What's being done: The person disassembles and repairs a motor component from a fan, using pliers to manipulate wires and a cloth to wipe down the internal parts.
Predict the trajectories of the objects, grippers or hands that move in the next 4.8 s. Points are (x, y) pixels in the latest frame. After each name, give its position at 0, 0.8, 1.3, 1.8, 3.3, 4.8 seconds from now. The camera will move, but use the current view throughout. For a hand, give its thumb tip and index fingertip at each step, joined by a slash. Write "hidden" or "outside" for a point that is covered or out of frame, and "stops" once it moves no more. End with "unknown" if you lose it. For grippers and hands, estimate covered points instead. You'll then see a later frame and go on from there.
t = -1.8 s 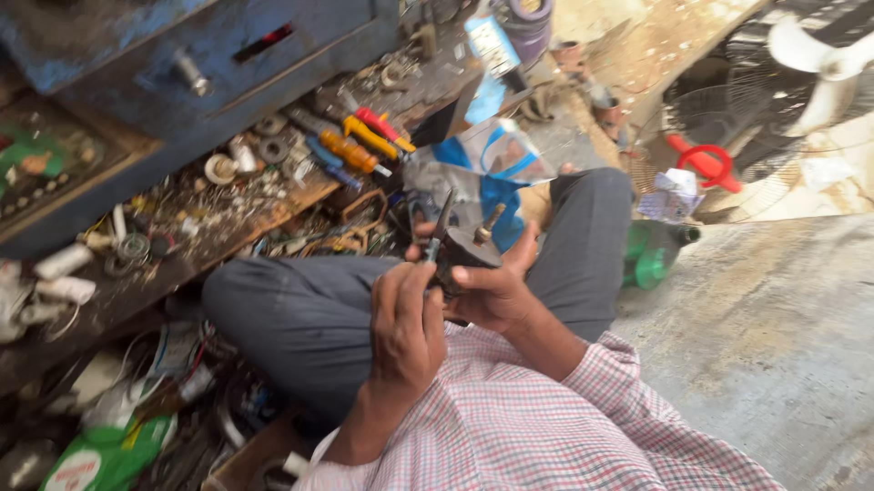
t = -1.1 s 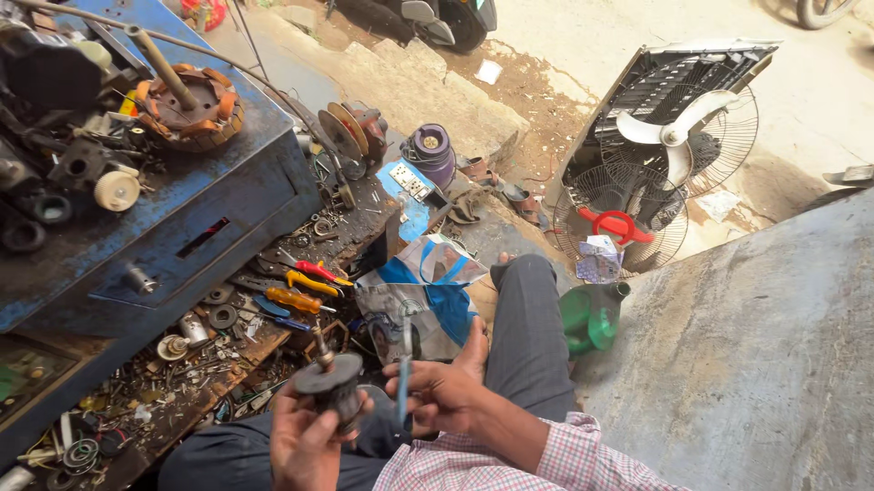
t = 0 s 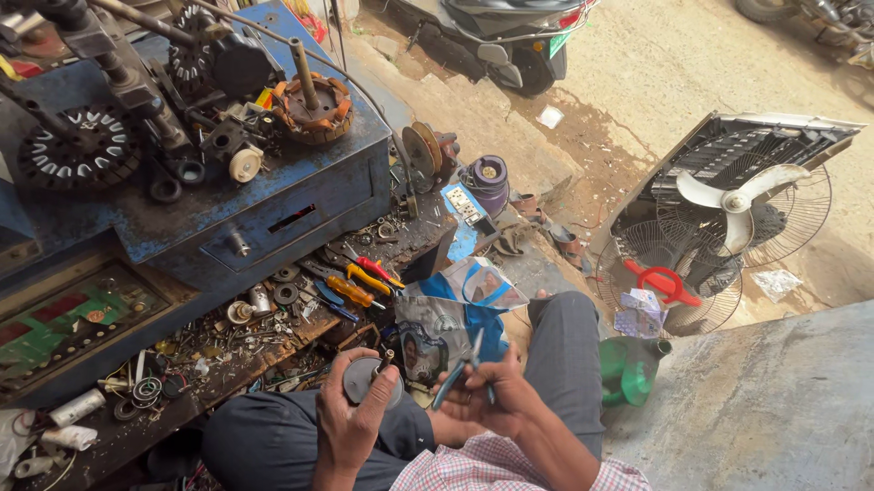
motor armature with black fan disc: (370, 383) (383, 383) (373, 380) (377, 380) (375, 394) (401, 433)
long-nose pliers with teal handles: (471, 368) (449, 367) (438, 374) (445, 382) (441, 382) (491, 340)
left hand: (390, 371)/(376, 357) (413, 380)/(400, 358) (416, 381)/(408, 351) (419, 386)/(412, 353) (427, 390)/(404, 358) (415, 406)/(429, 410)
right hand: (473, 375)/(465, 371) (461, 424)/(440, 393) (426, 416)/(421, 383) (430, 409)/(434, 389) (445, 425)/(421, 391) (473, 365)/(464, 358)

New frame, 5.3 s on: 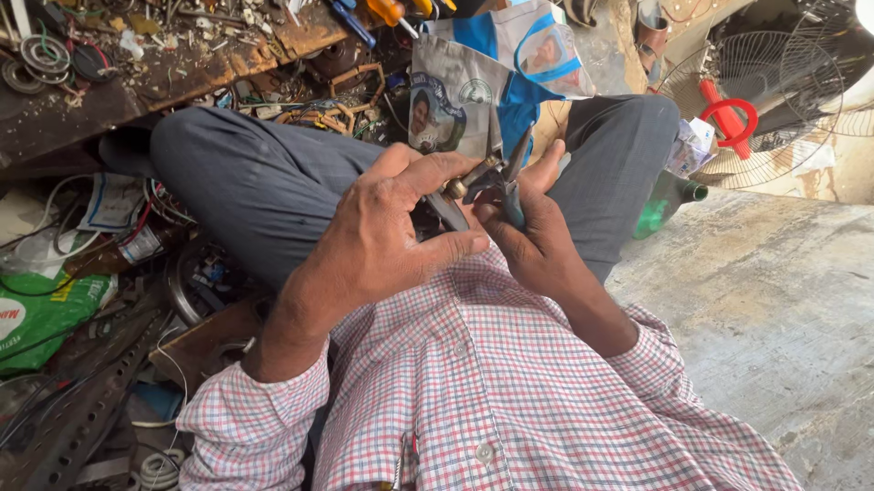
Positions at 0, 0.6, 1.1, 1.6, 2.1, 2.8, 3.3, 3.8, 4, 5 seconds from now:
motor armature with black fan disc: (434, 211) (429, 203) (435, 202) (438, 194) (435, 201) (437, 238) (416, 242) (412, 242) (409, 234) (387, 221)
long-nose pliers with teal handles: (505, 184) (501, 177) (511, 198) (502, 181) (504, 202) (487, 233) (470, 234) (466, 228) (467, 221) (457, 214)
left hand: (485, 253)/(475, 164) (480, 241)/(472, 158) (467, 258)/(475, 171) (481, 243)/(478, 156) (467, 252)/(467, 173) (469, 262)/(445, 197) (429, 290)/(436, 238) (424, 281)/(434, 237) (439, 266)/(422, 213) (399, 220)/(375, 187)
right hand: (485, 211)/(478, 194) (494, 198)/(498, 152) (484, 210)/(508, 184) (489, 204)/(488, 166) (490, 219)/(494, 170) (483, 252)/(485, 201) (465, 255)/(468, 207) (468, 247)/(467, 200) (459, 237)/(471, 198) (465, 237)/(469, 223)

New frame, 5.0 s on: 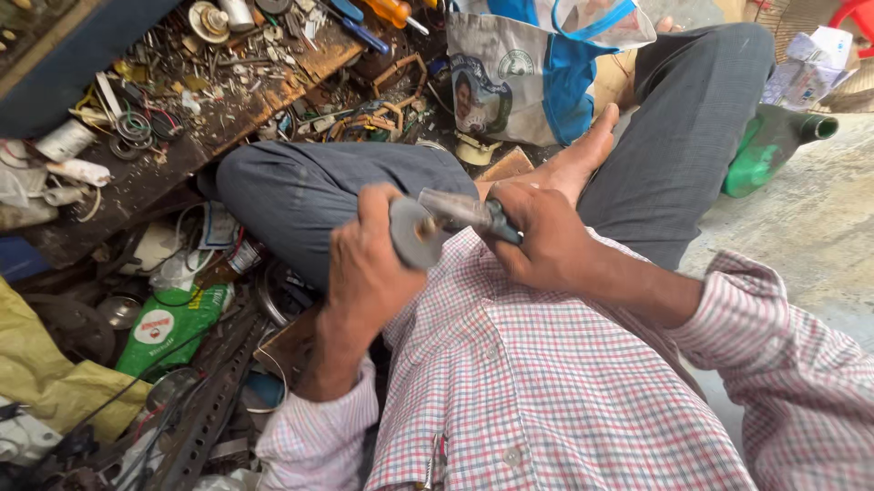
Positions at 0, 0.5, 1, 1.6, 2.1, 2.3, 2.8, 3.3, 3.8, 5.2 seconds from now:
motor armature with black fan disc: (412, 233) (383, 246) (391, 263) (355, 269) (351, 266) (356, 269) (383, 258) (413, 281) (445, 239) (469, 252)
long-nose pliers with teal handles: (481, 217) (554, 141) (525, 152) (518, 157) (515, 160) (515, 162) (517, 165) (516, 171) (577, 159) (631, 176)
left hand: (425, 230)/(396, 202) (413, 233)/(364, 203) (436, 267)/(380, 210) (398, 308)/(405, 223) (393, 303)/(399, 217) (409, 300)/(394, 222) (443, 290)/(405, 209) (467, 293)/(376, 209) (464, 262)/(418, 172) (485, 291)/(447, 214)
right hand: (494, 238)/(494, 224) (541, 164)/(541, 153) (514, 176)/(515, 165) (512, 186)/(515, 177) (510, 189)/(509, 179) (509, 190)/(511, 179) (502, 196)/(501, 183) (502, 202)/(499, 188) (536, 258)/(519, 210) (530, 260)/(526, 219)

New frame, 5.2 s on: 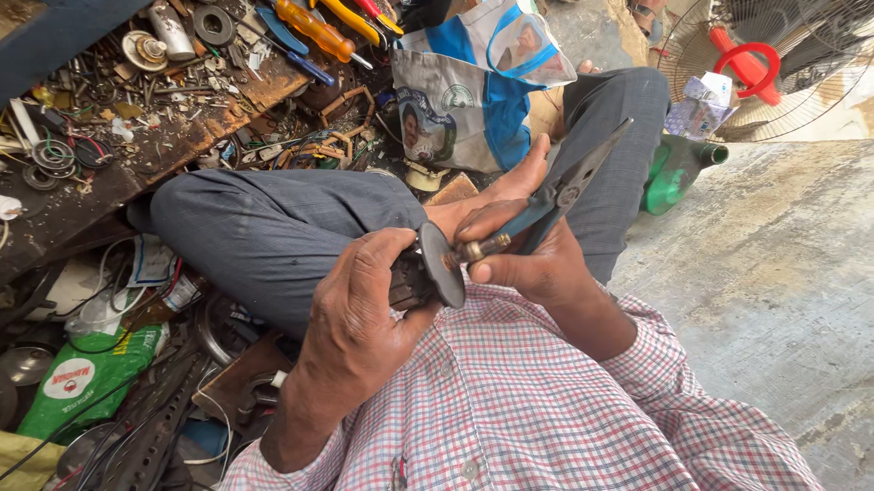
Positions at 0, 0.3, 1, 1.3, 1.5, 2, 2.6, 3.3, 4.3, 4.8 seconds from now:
motor armature with black fan disc: (426, 270) (423, 271) (421, 265) (423, 250) (426, 245) (413, 243) (422, 259) (410, 236) (243, 251) (307, 207)
long-nose pliers with teal handles: (563, 195) (583, 190) (583, 180) (546, 182) (541, 171) (534, 177) (496, 192) (494, 178) outside outside
left hand: (444, 306)/(404, 236) (436, 304)/(400, 237) (445, 294)/(399, 229) (448, 287)/(404, 211) (426, 287)/(394, 231) (409, 286)/(337, 219) (423, 271)/(354, 183) (430, 270)/(342, 177) (243, 278)/(205, 223) (329, 244)/(234, 194)
right hand: (483, 274)/(476, 236) (500, 267)/(496, 228) (497, 252)/(489, 209) (477, 237)/(464, 204) (494, 202)/(478, 186) (480, 233)/(465, 201) (494, 246)/(450, 234) (473, 209)/(445, 200) outside (370, 162)/(326, 158)

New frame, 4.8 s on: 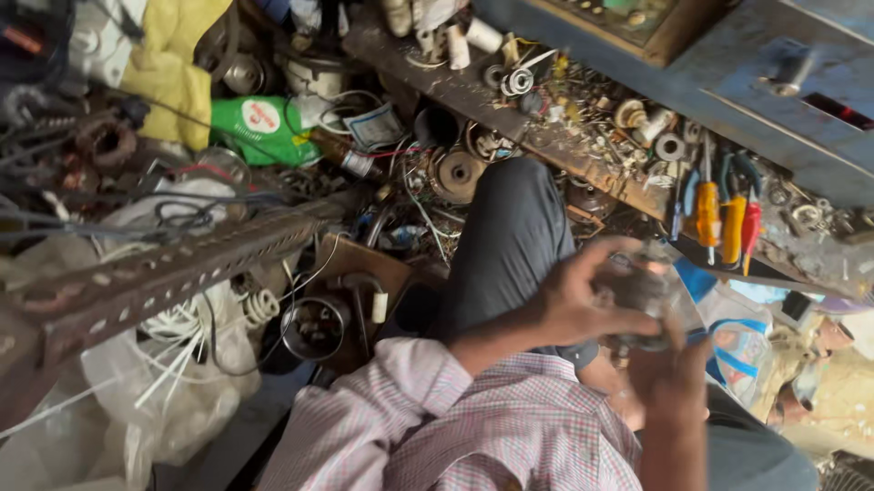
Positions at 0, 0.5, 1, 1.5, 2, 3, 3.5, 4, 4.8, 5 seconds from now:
motor armature with black fan disc: (635, 293) (628, 311) (455, 171) (420, 132) (414, 121) (503, 248) (597, 348) (645, 408) (617, 386) (571, 368)
white plastic packet with blue border: (374, 128) (374, 128) (374, 128) (374, 128) (317, 113) (523, 182) (639, 339) outside hidden hidden
left hand: (644, 334)/(637, 247) (629, 352)/(628, 251) (383, 196)/(368, 178) (379, 143)/(373, 142) (343, 131)/(328, 125) (431, 198)/(490, 198) (608, 305)/(615, 316) outside outside (738, 490)/(698, 472)
right hand: (700, 330)/(660, 285) (648, 359)/(609, 324) (442, 195)/(456, 147) (426, 147)/(405, 132) (425, 145)/(400, 124) (485, 281)/(524, 234) (684, 410)/(777, 392) outside outside outside

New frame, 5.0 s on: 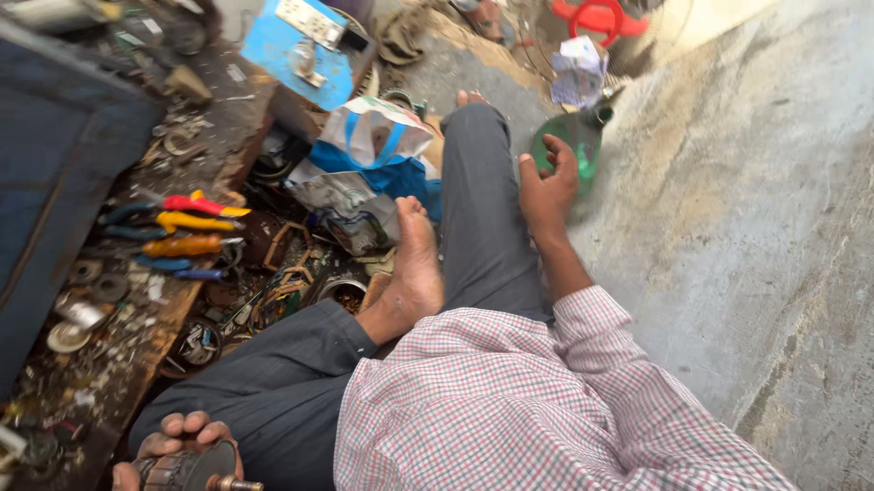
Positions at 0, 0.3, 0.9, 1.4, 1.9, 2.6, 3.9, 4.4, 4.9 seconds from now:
motor armature with black fan disc: (191, 472) (273, 394) outside outside outside outside outside outside outside
left hand: (398, 207)/(419, 201) (258, 305)/(275, 284) outside outside outside outside unknown
right hand: (527, 157)/(548, 136) (379, 254)/(371, 210) outside outside outside/(212, 490) outside outside outside outside

